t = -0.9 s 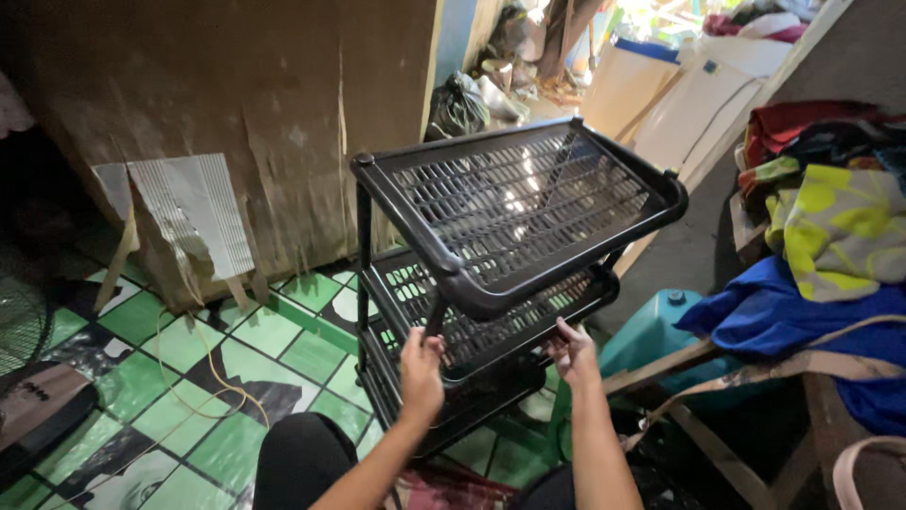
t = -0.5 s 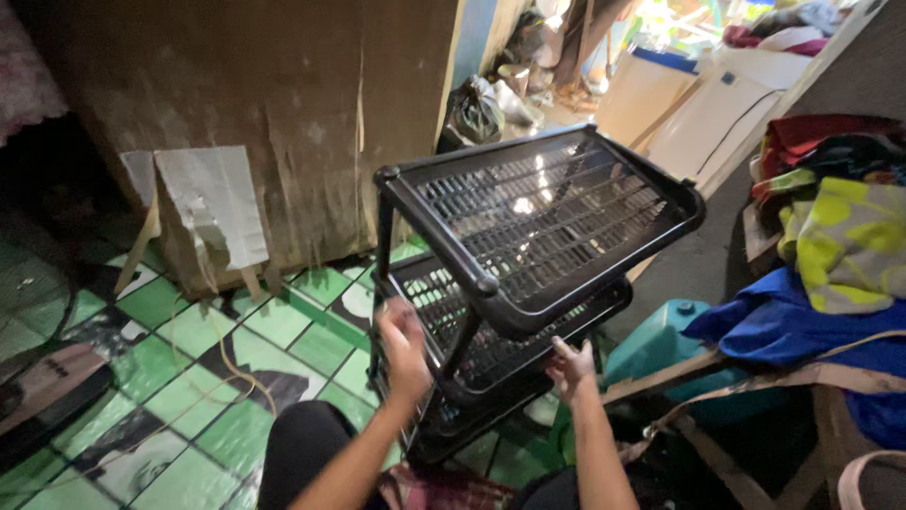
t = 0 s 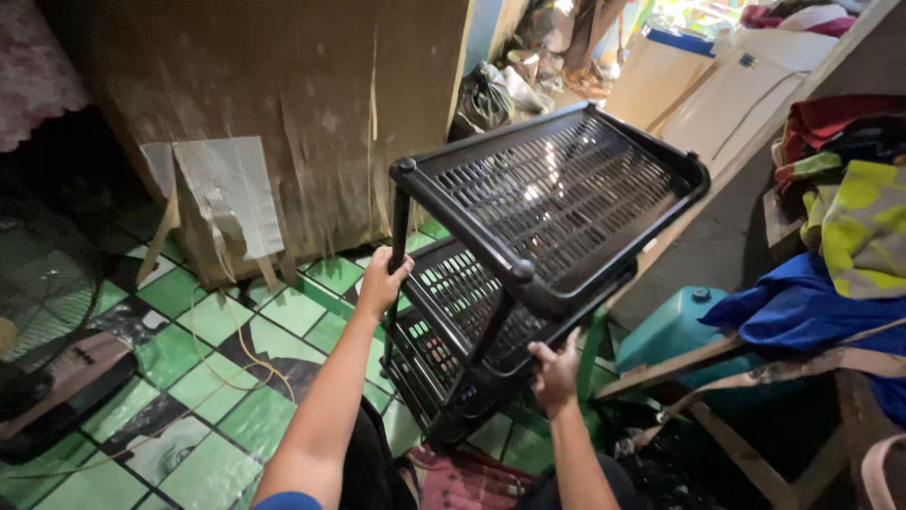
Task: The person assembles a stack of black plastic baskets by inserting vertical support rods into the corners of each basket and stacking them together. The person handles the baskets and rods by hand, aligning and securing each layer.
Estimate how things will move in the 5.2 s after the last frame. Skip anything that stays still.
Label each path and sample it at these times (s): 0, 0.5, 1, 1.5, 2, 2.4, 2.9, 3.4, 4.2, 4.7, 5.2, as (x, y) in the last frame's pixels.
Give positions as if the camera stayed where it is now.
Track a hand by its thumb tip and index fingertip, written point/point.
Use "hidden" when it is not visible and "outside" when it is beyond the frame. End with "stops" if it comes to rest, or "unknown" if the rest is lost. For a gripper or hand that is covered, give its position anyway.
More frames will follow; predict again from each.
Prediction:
black plastic tiered basket rack: (527, 269) (538, 280) (558, 269) (550, 274) (540, 276) (543, 280) (548, 274) (547, 269) (542, 264) (547, 268) (545, 277)
left hand: (410, 263)/(405, 259) (451, 321)/(447, 309) (491, 304)/(440, 247) (494, 279)/(485, 221) (490, 280)/(480, 229) (481, 243)/(495, 174) (558, 220)/(550, 156) (552, 222)/(530, 171) (553, 227)/(535, 176) (562, 221)/(544, 165) (545, 212)/(537, 156)
right hand: (534, 344)/(569, 319) (585, 324)/(587, 308) (702, 333)/(732, 306) (635, 324)/(657, 286) (625, 326)/(656, 297) (637, 326)/(653, 301) (669, 306)/(656, 297) (712, 253)/(707, 204) (629, 247)/(654, 157) (587, 276)/(603, 196) (612, 271)/(612, 199)

